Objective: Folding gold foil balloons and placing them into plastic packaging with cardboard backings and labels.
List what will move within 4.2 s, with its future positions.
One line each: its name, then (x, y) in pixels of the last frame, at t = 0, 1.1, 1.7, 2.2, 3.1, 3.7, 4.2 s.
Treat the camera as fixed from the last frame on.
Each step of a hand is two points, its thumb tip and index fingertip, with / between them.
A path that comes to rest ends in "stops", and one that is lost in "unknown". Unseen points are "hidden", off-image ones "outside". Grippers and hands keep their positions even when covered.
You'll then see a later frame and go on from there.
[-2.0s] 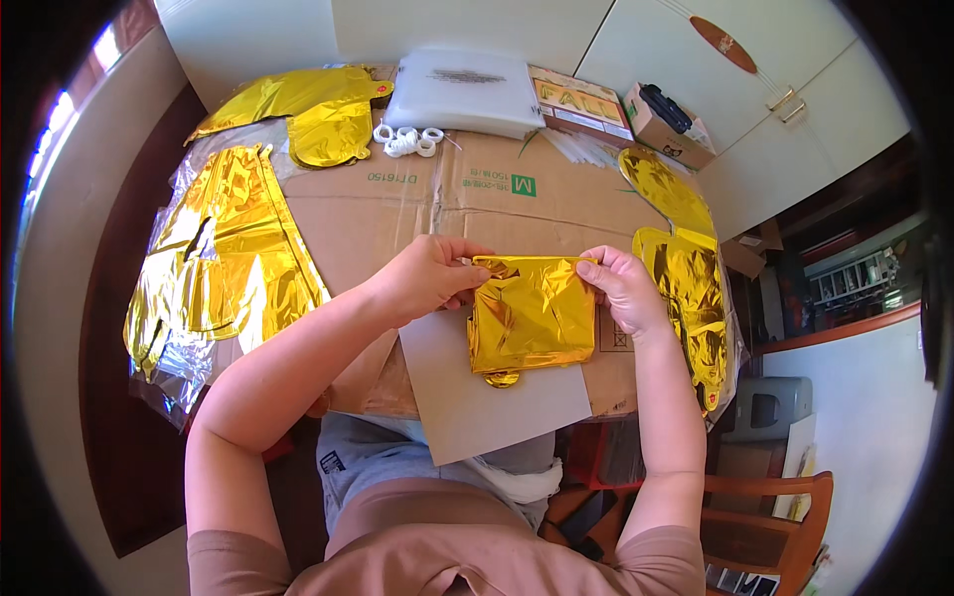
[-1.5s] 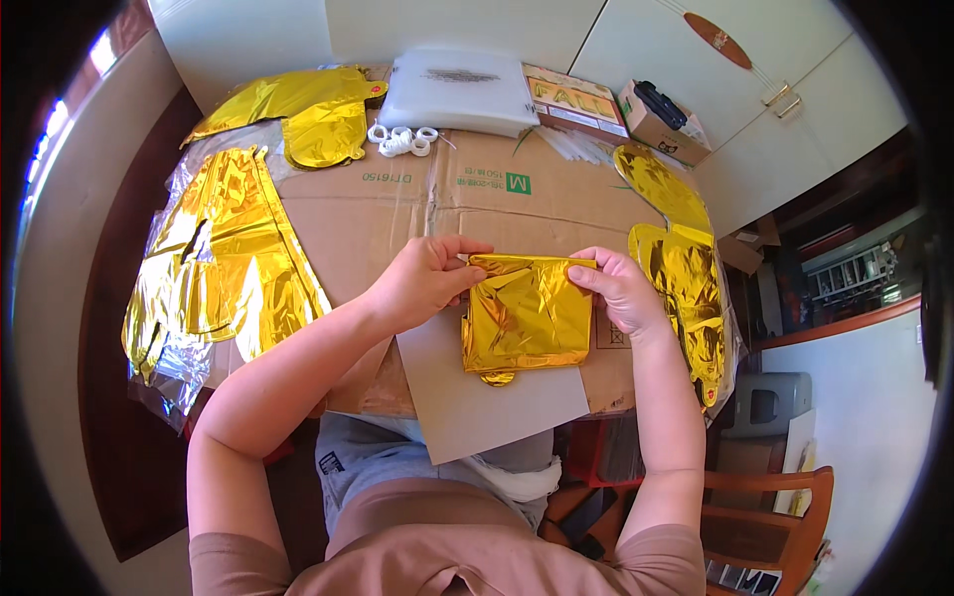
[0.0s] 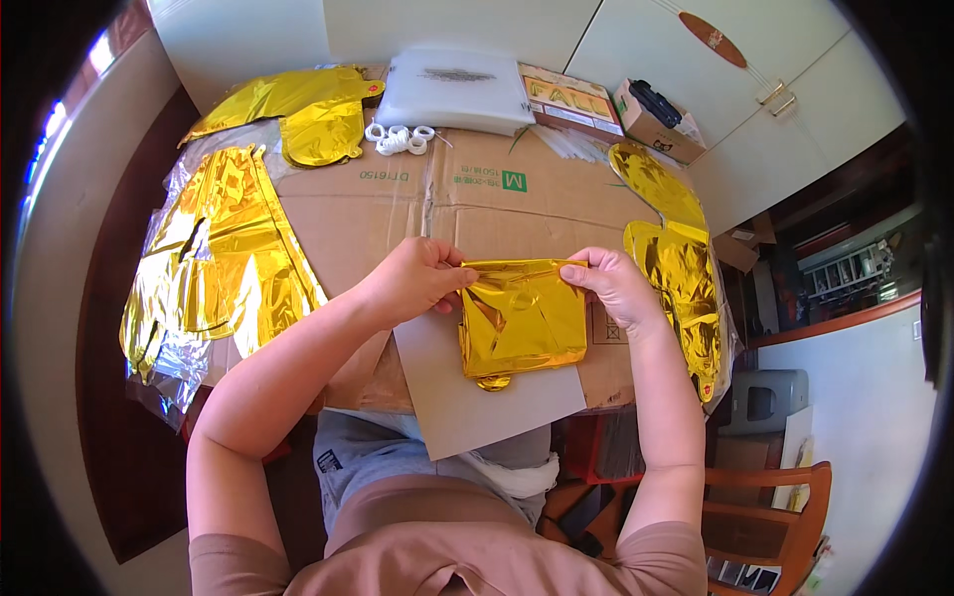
left hand: (475, 274)/(472, 274) (463, 258)/(471, 259) (453, 273)/(448, 255) (503, 351)/(492, 272) (512, 377)/(500, 290) (512, 379)/(503, 295) (479, 355)/(478, 275)
right hand: (562, 269)/(560, 271) (561, 267)/(557, 274) (558, 267)/(554, 275) (554, 267)/(554, 277) (562, 276)/(574, 253) (526, 318)/(534, 268) (526, 318)/(534, 266)

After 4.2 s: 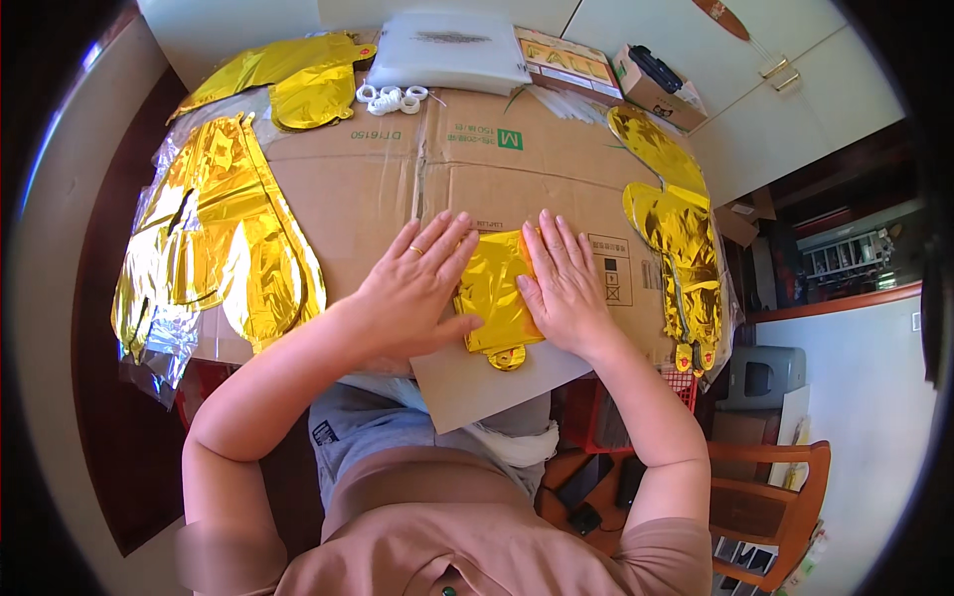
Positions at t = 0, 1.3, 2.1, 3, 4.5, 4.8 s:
left hand: (475, 315)/(472, 232) (490, 339)/(489, 250) (435, 338)/(445, 311) (469, 375)/(483, 320) (473, 355)/(466, 347) (471, 343)/(465, 337)
right hand: (523, 278)/(531, 225) (491, 320)/(511, 236) (499, 312)/(514, 236) (529, 363)/(525, 321) (521, 357)/(523, 347) (519, 348)/(522, 341)

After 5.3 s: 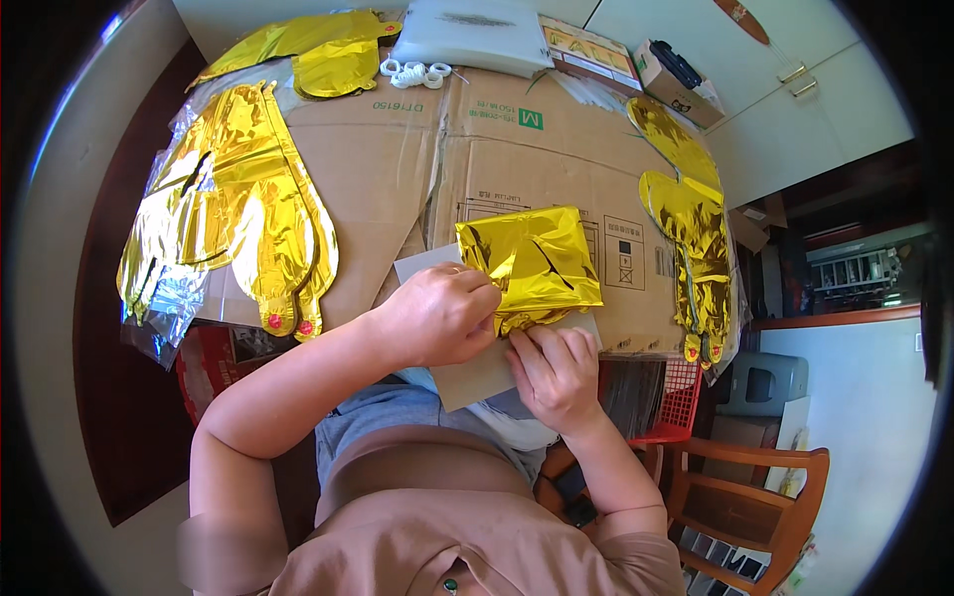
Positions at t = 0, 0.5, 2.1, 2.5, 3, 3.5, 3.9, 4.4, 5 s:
folded gold foil balloon bundle: (529, 267) (529, 268) (527, 275) (517, 275) (530, 277) (532, 285) (534, 287) (537, 285) (512, 307)
grey cardboard backing card: (498, 320) (498, 320) (498, 320) (498, 320) (498, 320) (498, 320) (498, 320) (501, 315) (503, 301)
left hand: (483, 317)/(477, 310) (479, 352)/(504, 319) (529, 330)/(515, 245) (529, 332)/(508, 247) unknown
right hand: (514, 355)/(517, 332) (517, 354)/(520, 332) (533, 297)/(537, 237) (521, 271)/(543, 212) (543, 262)/(549, 194) (554, 250)/(563, 223) (555, 246)/(556, 229) (567, 257)/(561, 236) (549, 280)/(546, 260)

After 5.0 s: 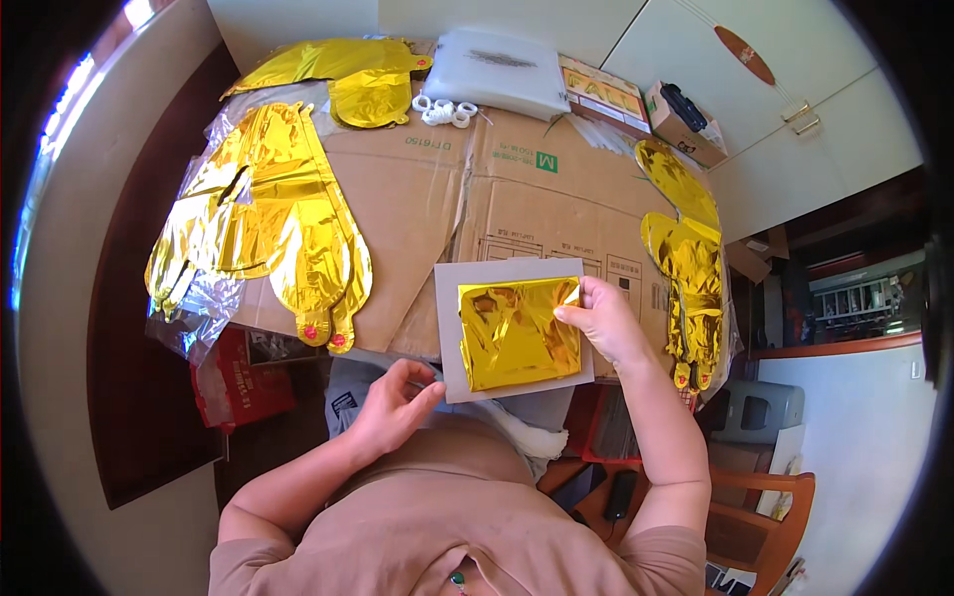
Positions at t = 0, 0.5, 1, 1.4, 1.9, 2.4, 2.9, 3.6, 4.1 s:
folded gold foil balloon bundle: (520, 332) (521, 327) (520, 330) (514, 331) (509, 330) (517, 330) (497, 366) stops
grey cardboard backing card: (514, 328) (516, 329) (515, 328) (512, 330) (509, 328) (515, 328) (497, 366) stops
left hand: (442, 386)/(432, 377) (466, 385)/(445, 374) (493, 372)/(500, 311) (494, 371)/(499, 311) (493, 370)/(497, 310) (473, 334)/(482, 289) (484, 303)/(488, 302) (484, 314)/(488, 296) (485, 309)/(497, 308)
right hand: (555, 310)/(553, 292) (555, 305)/(557, 282) (557, 312)/(573, 273) (528, 320)/(555, 270) (497, 375)/(515, 308) (518, 370)/(506, 335) (508, 402)/(493, 376) stops

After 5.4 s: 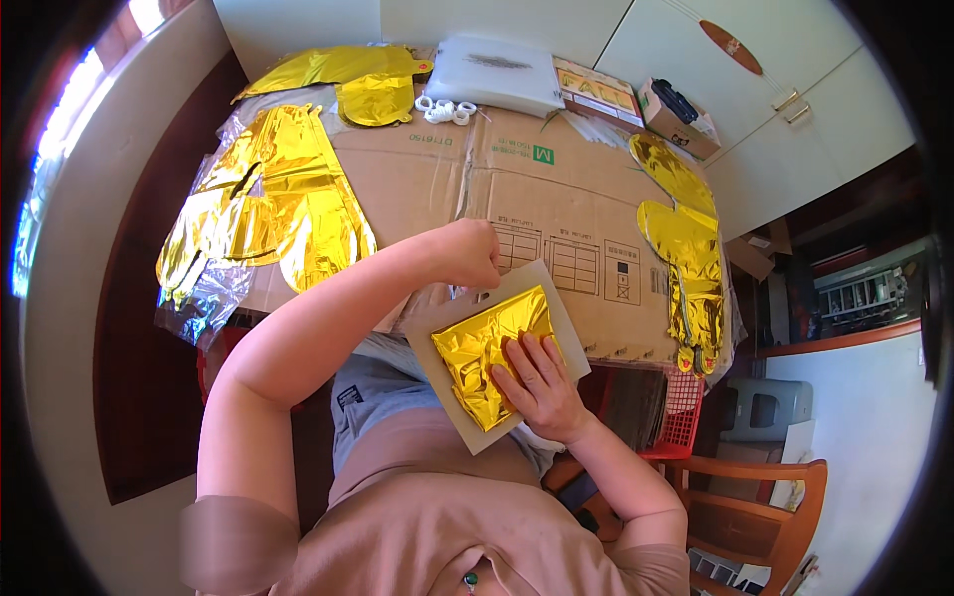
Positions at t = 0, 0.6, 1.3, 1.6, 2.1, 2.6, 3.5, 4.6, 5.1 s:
folded gold foil balloon bundle: (496, 355) (492, 353) (493, 350) (493, 347) (494, 342) (495, 340) (498, 342) (515, 315) (527, 309)
grey cardboard backing card: (496, 352) (494, 350) (494, 347) (493, 346) (496, 341) (497, 339) (500, 341) (515, 314) (526, 307)
left hand: (488, 281)/(481, 280) (476, 281)/(481, 278) (468, 278)/(475, 275) (471, 278)/(476, 273) (478, 276)/(480, 272) (476, 265)/(476, 259) (480, 272)/(483, 268) (261, 320)/(252, 316) (317, 410)/(317, 401)

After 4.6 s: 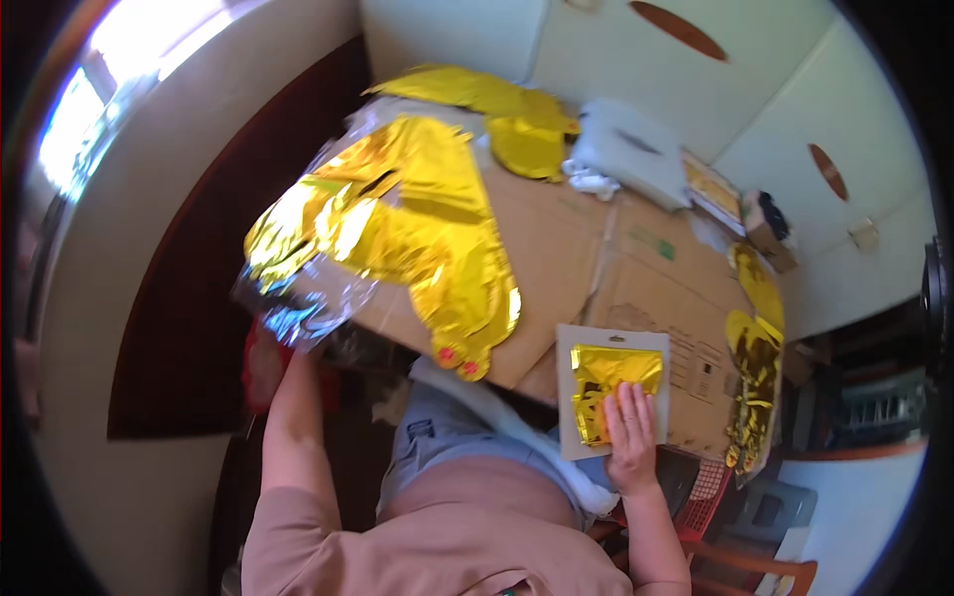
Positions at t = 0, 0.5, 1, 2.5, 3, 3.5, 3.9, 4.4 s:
folded gold foil balloon bundle: (613, 392) (624, 389) (618, 388) (688, 417) (633, 436) (598, 436) (624, 417) (633, 420)
grey cardboard backing card: (613, 390) (623, 387) (620, 385) (677, 423) (632, 435) (598, 435) (623, 418) (627, 421)
clear plastic packaging bag: hidden hidden hidden (626, 319) (638, 338) (644, 330) stops
left hand: (330, 317)/(320, 309) (381, 429)/(380, 418) (633, 163)/(625, 151) (604, 342)/(600, 337) (607, 362)/(625, 354) (609, 352)/(624, 348) (603, 348)/(619, 346) (609, 347)/(605, 340)
right hand: (616, 427)/(608, 396) (623, 430)/(623, 392) (614, 427)/(620, 393) (655, 450)/(687, 421) (631, 468)/(634, 443) (610, 471)/(602, 445) (624, 453)/(622, 422) (625, 452)/(629, 420)

